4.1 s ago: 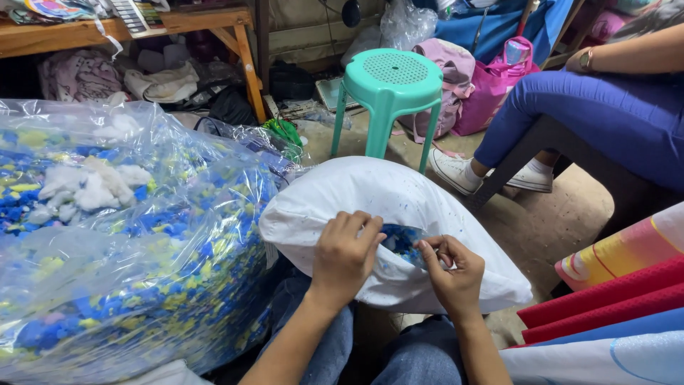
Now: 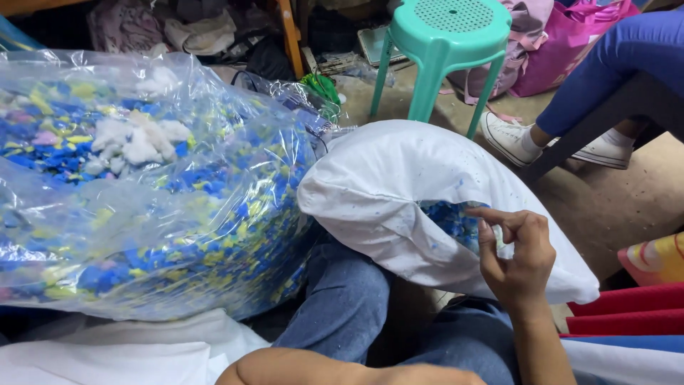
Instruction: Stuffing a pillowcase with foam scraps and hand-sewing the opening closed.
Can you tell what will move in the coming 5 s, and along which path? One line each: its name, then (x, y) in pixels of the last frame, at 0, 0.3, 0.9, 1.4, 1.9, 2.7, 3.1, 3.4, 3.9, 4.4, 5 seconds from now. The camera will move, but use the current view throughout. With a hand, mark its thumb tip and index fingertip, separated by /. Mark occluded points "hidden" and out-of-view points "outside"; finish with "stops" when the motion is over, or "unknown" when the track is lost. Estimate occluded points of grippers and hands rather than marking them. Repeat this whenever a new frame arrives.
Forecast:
sewing needle with white thread: (472, 214) (463, 215) (472, 218) (480, 209) (467, 208) (450, 226) (438, 232) (444, 221) (447, 191) (483, 214) (457, 246)
right hand: (486, 220)/(500, 247) (477, 226)/(500, 252) (477, 217)/(514, 245) (483, 208)/(506, 247) (475, 207)/(496, 252) (456, 219)/(471, 255) (439, 233)/(459, 252) (447, 226)/(472, 245) (462, 212)/(494, 247) (490, 210)/(506, 247) (457, 245)/(495, 273)

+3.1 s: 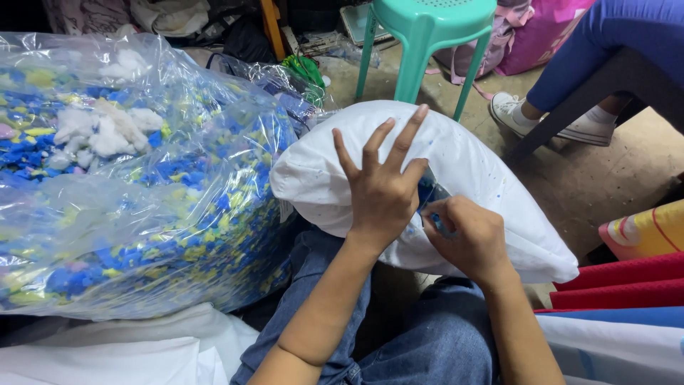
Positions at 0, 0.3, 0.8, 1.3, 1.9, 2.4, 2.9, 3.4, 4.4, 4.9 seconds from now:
sewing needle with white thread: (425, 210) (431, 198) (434, 168) (470, 190) (444, 224) (433, 239) (414, 252) (403, 238) (416, 228) (408, 206)
left hand: (425, 157)/(423, 165) (429, 155)/(429, 160) (420, 150)/(422, 159) (435, 185)/(435, 190) (407, 222)/(409, 218) (397, 247)/(403, 249) (405, 242)/(403, 254) (396, 237)/(398, 256) (413, 251)/(413, 267) (402, 261)/(406, 268)
right hand: (426, 211)/(447, 229) (434, 203)/(459, 222) (449, 189)/(481, 223) (477, 186)/(493, 222) (444, 222)/(482, 249) (437, 235)/(469, 255) (417, 246)/(448, 255) (407, 239)/(434, 252) (420, 239)/(432, 236) (411, 211)/(433, 228)

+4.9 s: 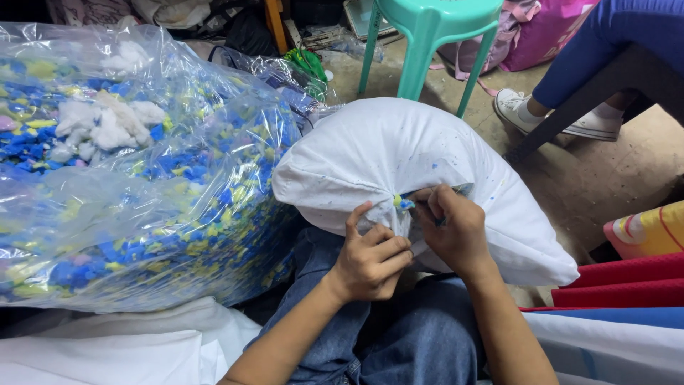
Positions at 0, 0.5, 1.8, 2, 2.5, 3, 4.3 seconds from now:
white foam-stuffed pillowcase: (423, 188) (425, 191) (426, 191) (428, 193) (427, 190) (423, 192) (406, 190)
sewing needle with white thread: (410, 200) (407, 210) (444, 228) (438, 213) (409, 199) (506, 212) (494, 245)
left hand: (403, 254)/(407, 261) (411, 242)/(410, 235) (425, 267)/(421, 251) (424, 266)/(420, 250) (420, 260)/(419, 253) (406, 243)/(422, 237) (446, 229)/(461, 229)
right hand: (414, 205)/(435, 222) (407, 208)/(441, 225) (444, 233)/(473, 248) (436, 211)/(457, 236) (411, 195)/(417, 205) (503, 210)/(551, 240) (503, 249)/(535, 263)

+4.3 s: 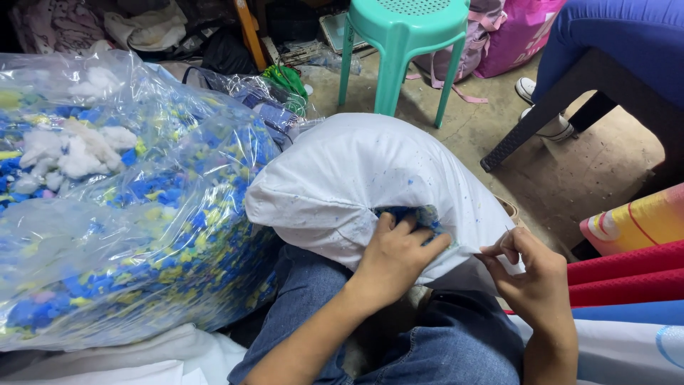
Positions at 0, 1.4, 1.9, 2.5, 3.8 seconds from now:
white foam-stuffed pillowcase: (385, 203) (401, 196) (390, 188) (390, 191) (384, 194)
sewing needle with white thread: (474, 253) (431, 227) (431, 221) (419, 207) (464, 204)
left hand: (426, 240)/(441, 239) (402, 206)/(420, 200) (393, 197)/(404, 177) (403, 206)/(415, 192) (416, 222)/(412, 172)
right hand: (484, 257)/(516, 270) (440, 240)/(457, 255) (437, 221)/(472, 235) (426, 210)/(468, 212) (476, 184)/(475, 214)

